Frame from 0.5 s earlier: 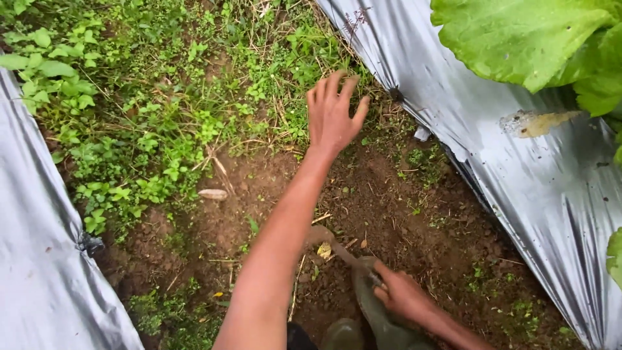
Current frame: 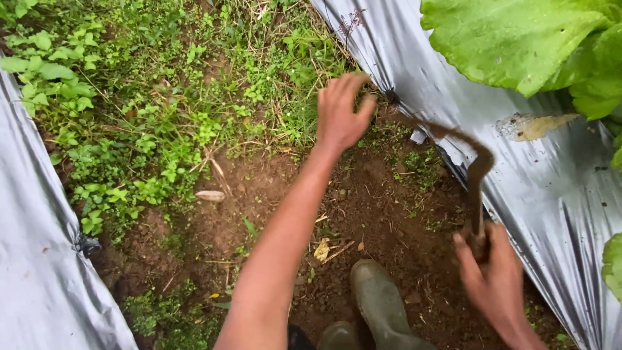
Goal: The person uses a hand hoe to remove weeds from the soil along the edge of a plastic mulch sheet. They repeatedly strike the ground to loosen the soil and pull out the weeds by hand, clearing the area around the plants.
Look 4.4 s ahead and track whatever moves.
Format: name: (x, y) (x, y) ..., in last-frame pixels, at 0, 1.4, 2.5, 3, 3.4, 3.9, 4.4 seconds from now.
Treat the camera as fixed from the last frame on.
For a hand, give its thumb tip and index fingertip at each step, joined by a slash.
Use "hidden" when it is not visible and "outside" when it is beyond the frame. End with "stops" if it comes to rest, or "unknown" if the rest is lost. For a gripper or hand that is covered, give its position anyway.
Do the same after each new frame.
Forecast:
curved hand hoe with wooden handle: (475, 199) (399, 175) (426, 165) (398, 178) (402, 169) (390, 186) (368, 225)
small clump of weeds: (370, 107) (359, 107) (355, 113) (350, 118) (349, 121) (342, 127) (338, 166)
left hand: (373, 96)/(369, 74) (351, 122)/(352, 121) (345, 125)/(345, 121) (344, 132)/(345, 131) (344, 133)/(344, 136) (340, 146)/(341, 148) (326, 169)/(329, 179)
right hand: (459, 242)/(466, 242) (387, 200)/(386, 195) (397, 188)/(397, 181) (378, 203)/(379, 200) (379, 193)/(379, 188) (376, 210)/(374, 208) (361, 242)/(359, 244)

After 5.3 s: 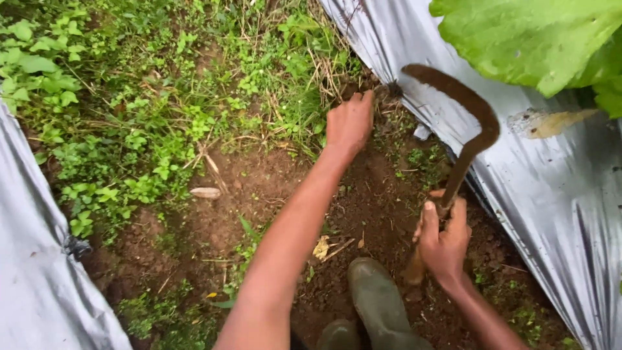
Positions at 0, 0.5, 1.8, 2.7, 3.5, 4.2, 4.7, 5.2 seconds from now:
curved hand hoe with wooden handle: (456, 178) (422, 174) (417, 173) (426, 172) (418, 179) (429, 187) (424, 197) (415, 172)
left hand: (371, 107)/(370, 99) (365, 109)/(366, 108) (362, 115)/(365, 115) (359, 127)/(357, 125) (351, 127)/(353, 126) (345, 129)/(346, 122) (347, 132)/(349, 128) (350, 136)/(350, 133)
right hand: (431, 204)/(430, 193) (407, 199)/(409, 188) (402, 198)/(402, 188) (413, 198)/(412, 189) (403, 201)/(404, 196) (415, 206)/(409, 202) (413, 226)/(411, 214) (409, 193)/(406, 187)

